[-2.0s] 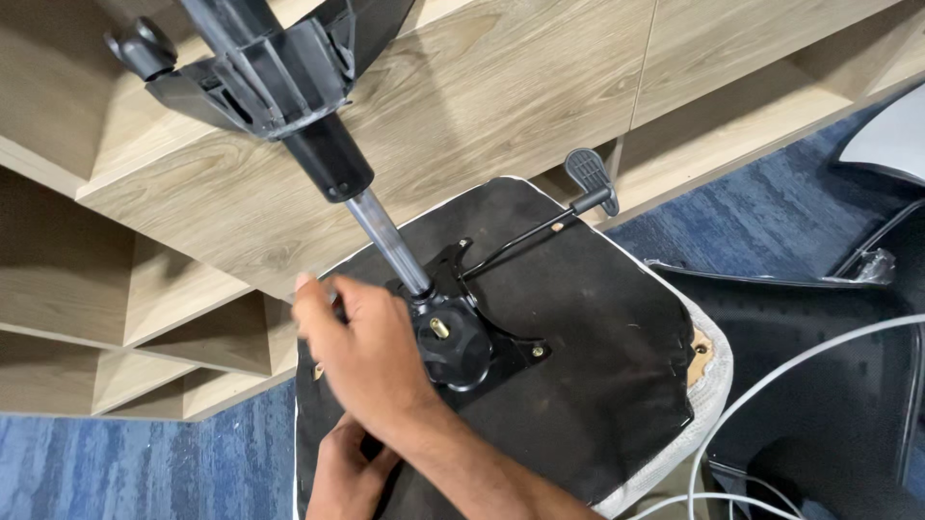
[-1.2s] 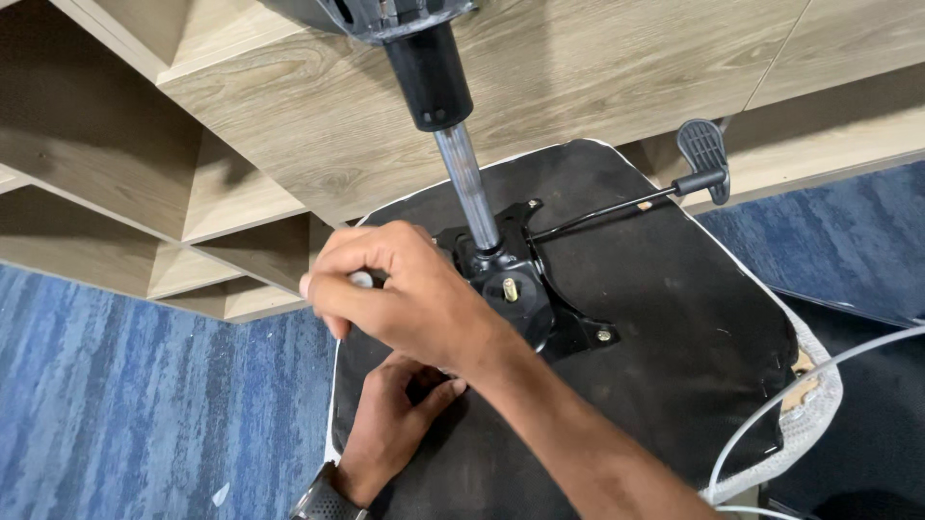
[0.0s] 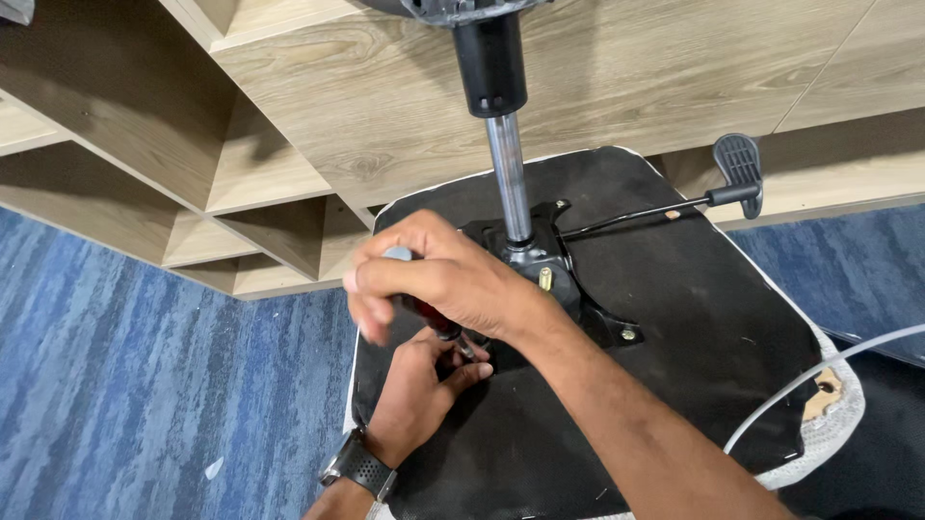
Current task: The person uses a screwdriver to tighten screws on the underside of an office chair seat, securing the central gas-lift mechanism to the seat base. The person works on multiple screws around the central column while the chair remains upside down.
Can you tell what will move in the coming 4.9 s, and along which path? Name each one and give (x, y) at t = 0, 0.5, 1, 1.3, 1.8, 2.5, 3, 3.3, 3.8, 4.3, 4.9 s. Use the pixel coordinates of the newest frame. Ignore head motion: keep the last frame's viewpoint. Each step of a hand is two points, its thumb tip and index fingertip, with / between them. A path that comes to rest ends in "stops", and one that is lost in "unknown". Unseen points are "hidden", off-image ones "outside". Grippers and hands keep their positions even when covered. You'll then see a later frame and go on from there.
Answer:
red and black screwdriver: (432, 313) (441, 304) (464, 293) (455, 298) (463, 297) (680, 182) (699, 217) (693, 226) (687, 235) (666, 232) (660, 236)
left hand: (486, 373)/(479, 361) (485, 371)/(463, 368) (241, 353)/(233, 349) (205, 299)/(194, 311) (344, 292)/(352, 275) (519, 380)/(519, 350) (626, 365)/(637, 328) (635, 354)/(632, 337) (635, 353)/(625, 341) (633, 355)/(646, 333) (625, 355)/(645, 337)
right hand: (365, 284)/(392, 320) (353, 253)/(390, 298) (399, 208)/(422, 255) (380, 221)/(403, 266) (391, 211)/(412, 259) (717, 93)/(741, 86) (703, 138)/(724, 139) (684, 160)/(705, 161) (671, 164)/(689, 174) (649, 143)/(641, 201) (621, 155)/(638, 165)

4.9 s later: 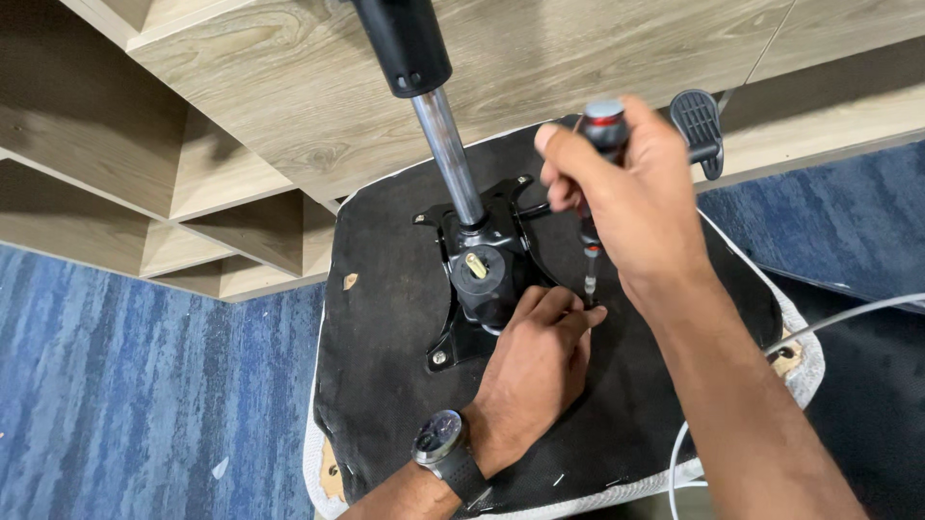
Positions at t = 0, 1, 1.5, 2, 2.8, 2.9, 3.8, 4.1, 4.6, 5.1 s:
red and black screwdriver: (594, 211) (602, 213) (595, 223) (600, 218) (589, 226) (592, 220) (604, 223) (611, 217) (618, 219) (628, 224)
right hand: (545, 129)/(566, 138) (558, 110)/(573, 169) (538, 109)/(552, 157) (556, 194)/(608, 147) (566, 219)/(597, 158) (567, 212)/(605, 148) (575, 216)/(612, 157) (579, 211)/(600, 153) (586, 217)/(628, 162) (585, 210)/(652, 137)

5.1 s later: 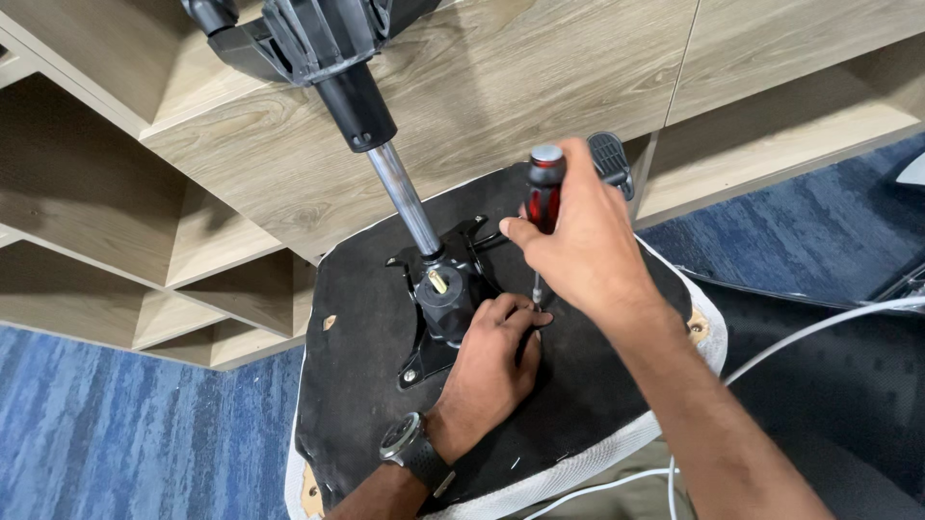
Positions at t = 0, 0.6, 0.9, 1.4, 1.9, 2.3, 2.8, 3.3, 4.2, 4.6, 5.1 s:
red and black screwdriver: (542, 231) (508, 233) (504, 237) (515, 227) (520, 239) (532, 233) (530, 234) (524, 237) (527, 232) (525, 234) (531, 229)
left hand: (532, 342)/(547, 319) (534, 341)/(548, 318) (531, 341)/(544, 318) (536, 342)/(543, 321) (535, 344)/(549, 321) (536, 342)/(550, 318) (534, 346)/(548, 322) (534, 345)/(548, 323) (558, 355)/(548, 299) (559, 355)/(550, 304) (559, 355)/(551, 309)
right hand: (508, 223)/(548, 164) (497, 234)/(516, 196) (494, 236)/(481, 178) (507, 235)/(520, 183) (500, 244)/(493, 196) (501, 238)/(516, 190) (501, 234)/(506, 171) (500, 239)/(505, 183) (489, 238)/(497, 175) (492, 236)/(520, 188) (503, 236)/(521, 182)

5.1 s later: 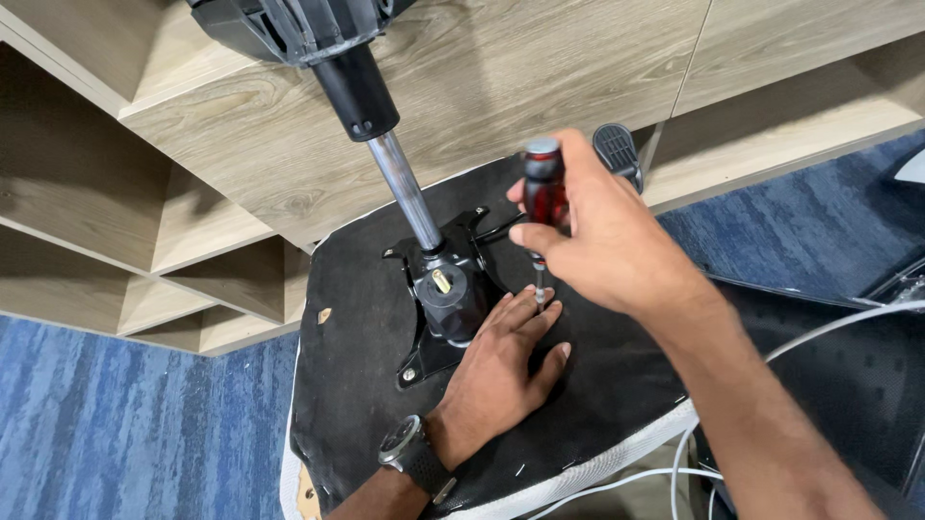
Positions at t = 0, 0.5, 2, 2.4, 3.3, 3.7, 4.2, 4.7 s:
red and black screwdriver: (542, 222) (529, 228) (554, 199) (400, 262) (332, 280) (342, 276) (342, 280) (332, 295)
left hand: (564, 353)/(557, 305) (564, 353)/(555, 306) (554, 364)/(552, 324) (430, 402)/(423, 366) (408, 379)/(400, 361) (409, 380)/(398, 360) (408, 379)/(395, 362) (402, 378)/(393, 369)
right hand: (512, 230)/(532, 172) (503, 233)/(517, 173) (506, 146)/(554, 139) (366, 173)/(345, 187) (283, 274)/(312, 249) (300, 266)/(318, 240) (300, 272)/(317, 243) (283, 295)/(306, 269)

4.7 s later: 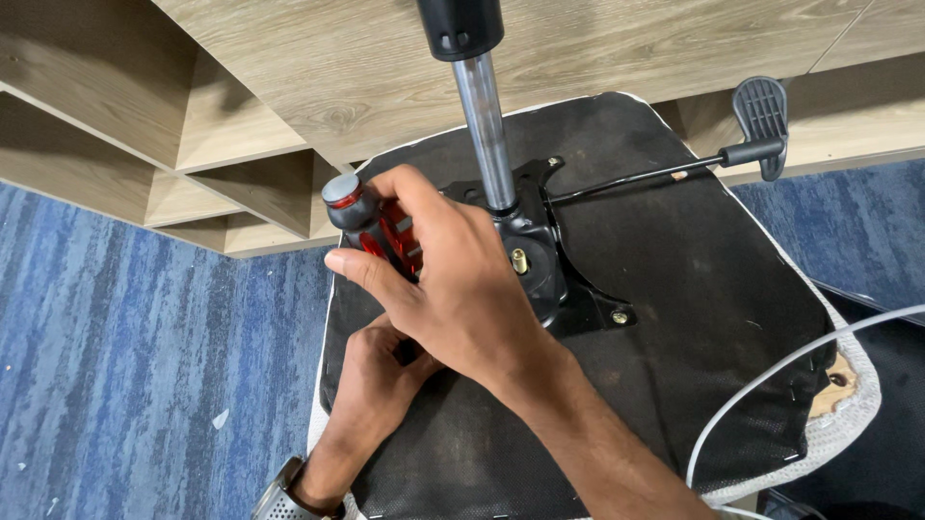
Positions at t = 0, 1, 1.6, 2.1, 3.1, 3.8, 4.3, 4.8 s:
red and black screwdriver: (390, 263) (401, 267) (417, 274) (417, 260) (391, 259) (410, 259) (394, 266) (414, 310)
silver screw: hidden hidden (456, 346) hidden hidden (460, 371) (458, 378) (457, 385)
left hand: (445, 350)/(435, 336) (455, 349)/(445, 328) (460, 361)/(446, 344) (448, 354)/(442, 331) (462, 354)/(451, 326) (429, 320)/(438, 270) (273, 181)/(386, 137) (428, 330)/(402, 261)
right hand: (330, 259)/(359, 223) (315, 221)/(335, 249) (355, 195)/(383, 262) (363, 183)/(367, 238) (346, 278)/(370, 219) (355, 263)/(368, 220) (338, 235)/(382, 151) (399, 158)/(349, 160)

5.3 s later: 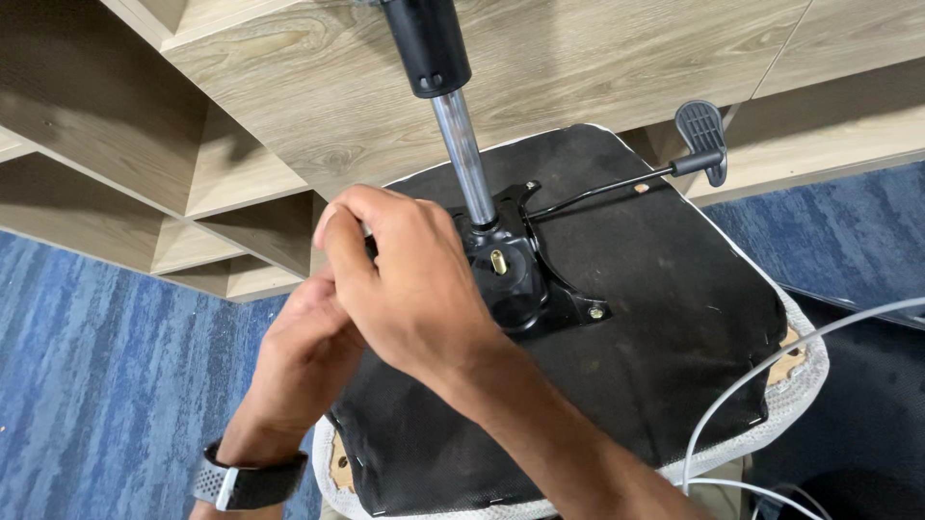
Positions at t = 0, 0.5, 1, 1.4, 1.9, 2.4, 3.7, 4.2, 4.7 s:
red and black screwdriver: (379, 263) (376, 259) (378, 264) (381, 268) (379, 272) stops
left hand: (363, 297)/(390, 276) (392, 321)/(398, 291) (396, 326)/(404, 291) (404, 310)/(400, 294) (409, 310)/(396, 279) (401, 324)/(408, 324) (405, 334)/(405, 303) (394, 349)/(395, 309) (392, 345)/(404, 323)
right hand: (333, 212)/(332, 244) (334, 208)/(324, 222) (327, 212)/(315, 222) (323, 216)/(311, 228) (313, 236)/(303, 241) (316, 235)/(307, 248) (322, 250)/(316, 255) (314, 252)/(307, 267) (319, 245)/(313, 258)

